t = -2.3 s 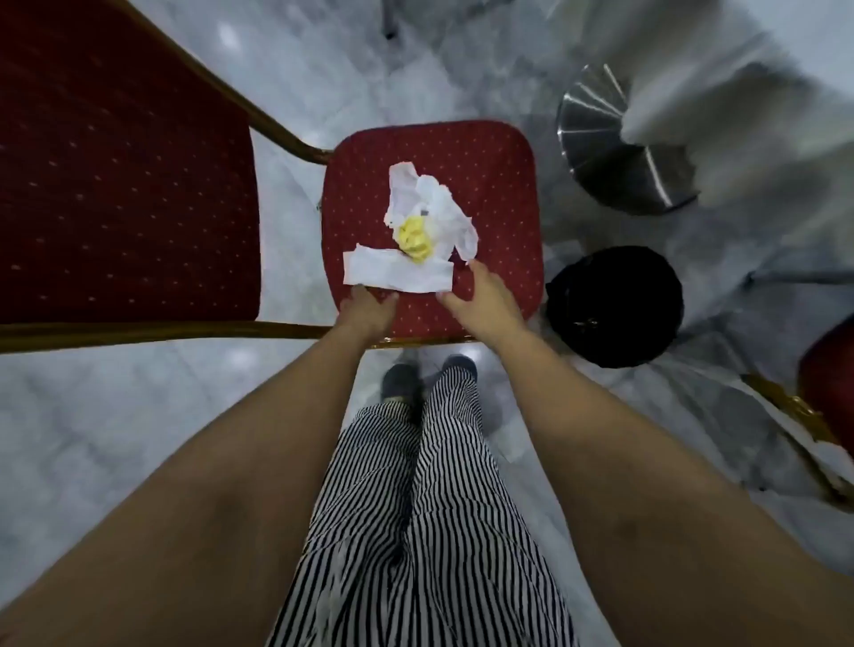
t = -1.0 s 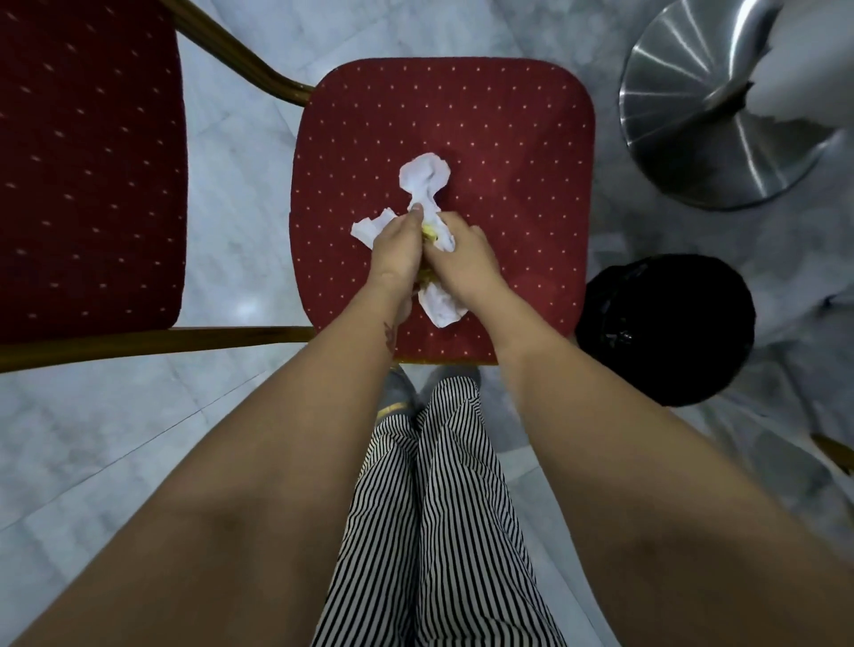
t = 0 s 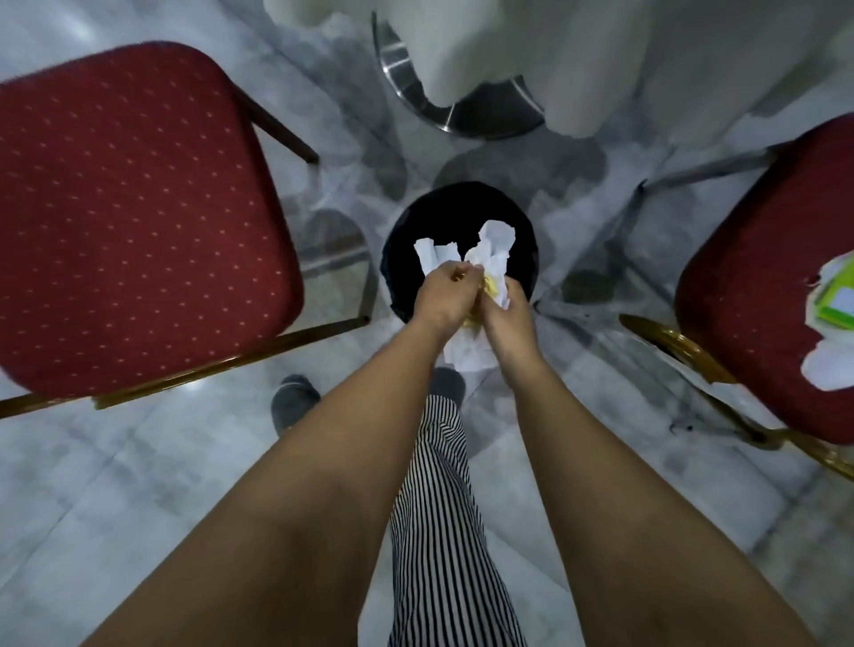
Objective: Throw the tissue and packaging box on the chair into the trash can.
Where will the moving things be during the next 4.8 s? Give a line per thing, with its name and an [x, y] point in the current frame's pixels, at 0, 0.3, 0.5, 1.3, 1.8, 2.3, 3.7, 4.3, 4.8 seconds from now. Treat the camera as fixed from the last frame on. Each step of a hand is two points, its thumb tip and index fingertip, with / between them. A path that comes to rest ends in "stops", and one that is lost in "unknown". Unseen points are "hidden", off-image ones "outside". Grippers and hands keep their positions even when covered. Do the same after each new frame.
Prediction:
white tissues with crumpled yellow paper: [474, 284] [471, 278] [467, 266] [447, 267] [447, 267] [447, 267] [447, 267] hidden hidden
green box bunched with tissues and yellow paper: [837, 313] [837, 313] [837, 313] [837, 313] [837, 313] [817, 313] [567, 310] [469, 284] [459, 268]
left hand: [476, 267]/[477, 272] [480, 252]/[469, 252] [473, 258]/[452, 250] [649, 293]/[607, 272] [841, 322]/[778, 291] outside/[814, 250] [599, 284]/[586, 303] [472, 251]/[467, 268] [457, 269]/[430, 269]
right hand: [476, 283]/[481, 277] [489, 256]/[496, 252] [492, 263]/[506, 261] [722, 326]/[758, 326] outside outside [623, 314]/[628, 306] [493, 272]/[499, 259] [499, 280]/[512, 271]

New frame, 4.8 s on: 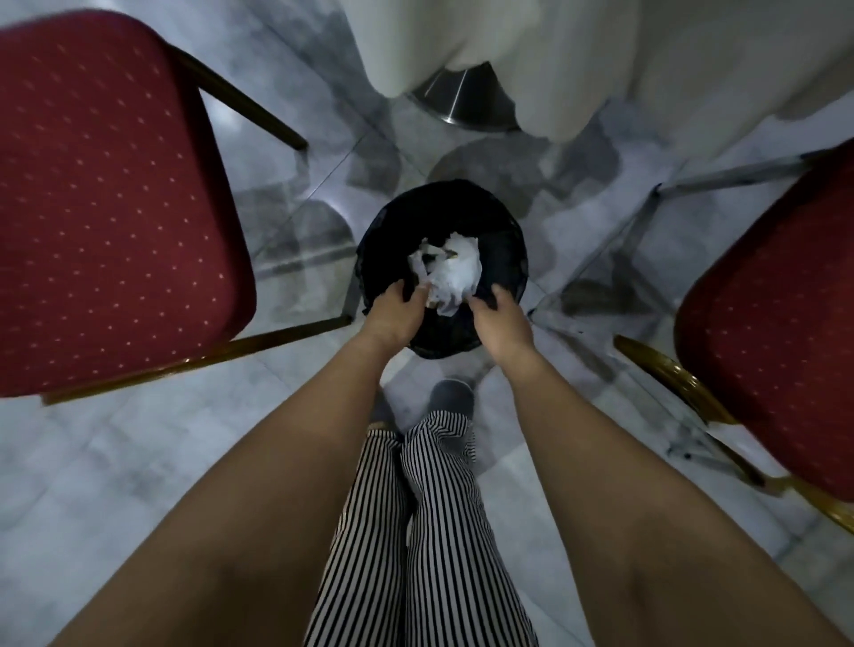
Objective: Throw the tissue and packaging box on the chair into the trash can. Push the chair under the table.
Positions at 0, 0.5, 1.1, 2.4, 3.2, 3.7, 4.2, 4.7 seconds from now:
red padded chair with gold frame: [100, 213] [100, 213] [100, 213] [100, 213] [106, 180] [105, 185] [121, 200] [110, 195]
left hand: [424, 280]/[399, 277] [331, 358]/[290, 303] unknown
right hand: [474, 294]/[493, 283] [456, 318]/[511, 221] unknown

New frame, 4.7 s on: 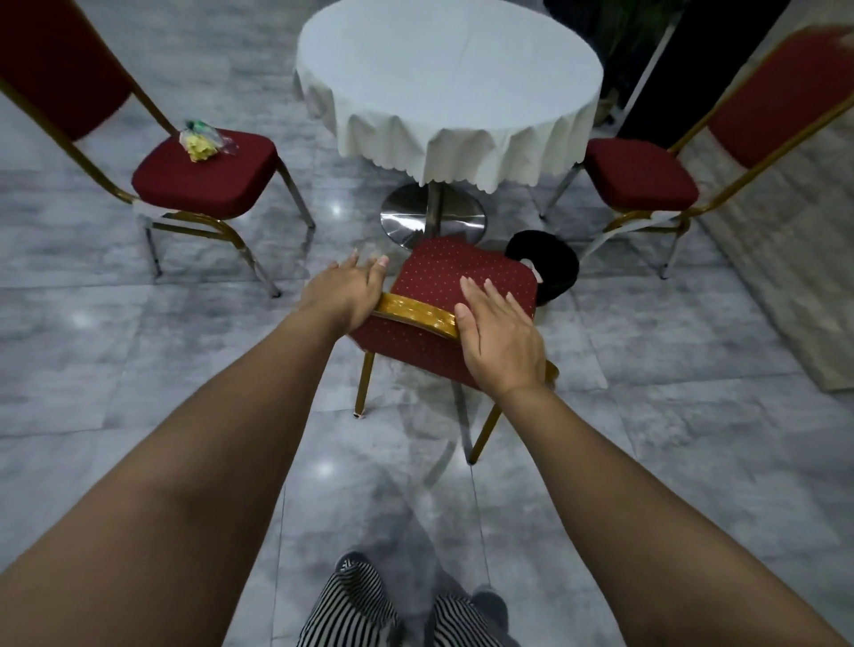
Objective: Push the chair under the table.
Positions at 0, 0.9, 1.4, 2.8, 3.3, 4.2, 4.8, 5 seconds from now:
red padded chair with gold frame: [438, 317] [452, 328] [452, 285] [441, 235] [440, 227] [457, 226] [387, 254] [387, 254]
left hand: [385, 260]/[380, 254] [463, 317]/[443, 286] [449, 226]/[431, 207] [420, 122]/[410, 115] [419, 111]/[410, 104] [459, 118]/[440, 111] [602, 176]/[583, 165] [651, 186]/[631, 178]
right hand: [462, 304]/[467, 277] [575, 324]/[559, 292] [543, 235]/[532, 212] [499, 130]/[496, 121] [494, 119]/[493, 110] [522, 152]/[537, 143] [649, 212]/[666, 208] [706, 223]/[722, 219]

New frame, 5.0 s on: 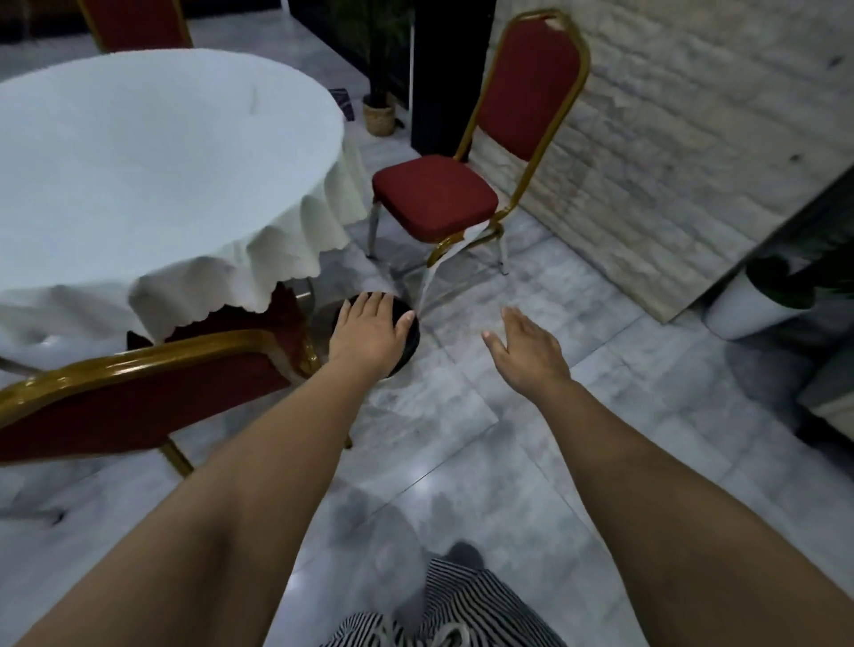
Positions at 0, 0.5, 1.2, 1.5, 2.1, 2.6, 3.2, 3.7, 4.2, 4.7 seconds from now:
red padded chair with gold frame and white wrapping: [467, 183] [467, 183] [467, 183] [467, 183] [467, 183] [461, 178] [467, 169] [471, 162] [461, 153] [449, 144]
left hand: [406, 313]/[385, 295] [494, 233]/[471, 220] [532, 129]/[512, 123] [562, 104]/[540, 101] [573, 53]/[551, 53] [575, 34]/[554, 36] [578, 31]/[556, 41] [570, 32]/[548, 35] [548, 32]/[526, 34] [532, 31]/[510, 34]
right hand: [488, 331]/[506, 307] [557, 255]/[571, 239] [580, 143]/[591, 133] [598, 107]/[605, 97] [592, 40]/[594, 30] [568, 15]/[562, 4] [556, 14]/[542, 9] [547, 14]/[533, 9] [527, 14]/[513, 8] [507, 12]/[492, 15]

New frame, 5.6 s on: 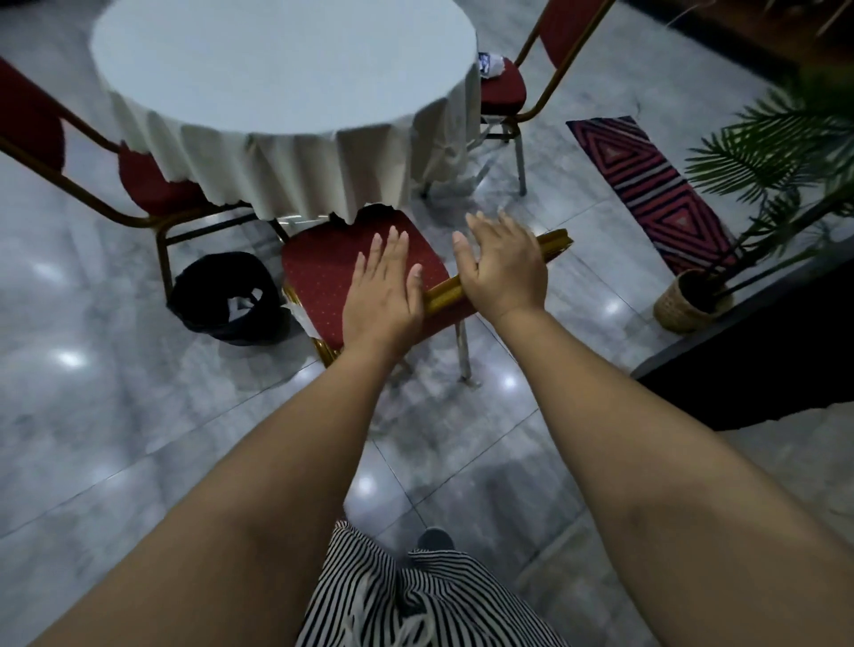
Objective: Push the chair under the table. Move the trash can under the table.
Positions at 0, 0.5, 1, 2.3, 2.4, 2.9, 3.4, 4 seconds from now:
red padded chair with gold frame and white wrapping: [420, 287] [399, 268] [390, 254] [394, 249] [387, 254] [393, 261] stops
left hand: [413, 267]/[400, 233] [359, 216]/[353, 188] [338, 180]/[334, 153] [308, 171]/[289, 158] [292, 176]/[272, 164] [121, 216]/[108, 207] [74, 239]/[65, 239] [142, 261]/[127, 265]
right hand: [462, 234]/[474, 216] [405, 193]/[425, 176] [380, 159]/[403, 143] [367, 152]/[386, 137] [344, 158]/[368, 141] [196, 201]/[225, 184] [147, 245]/[177, 230] [207, 261]/[234, 256]

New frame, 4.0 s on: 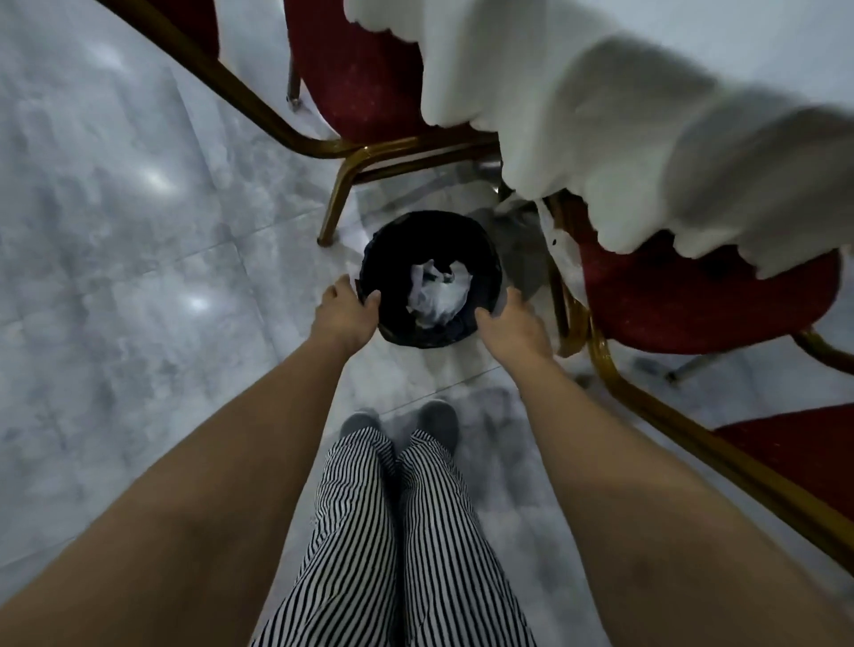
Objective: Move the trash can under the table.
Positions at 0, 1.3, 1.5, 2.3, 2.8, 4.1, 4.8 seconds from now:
black round trash can: [430, 279] [436, 297] [443, 317] [514, 556] outside outside outside
left hand: [374, 289]/[339, 276] [382, 278]/[363, 277] [380, 289]/[356, 289] [468, 520]/[431, 480] outside outside outside
right hand: [481, 305]/[513, 289] [497, 308]/[516, 307] [510, 332]/[536, 328] outside outside outside outside

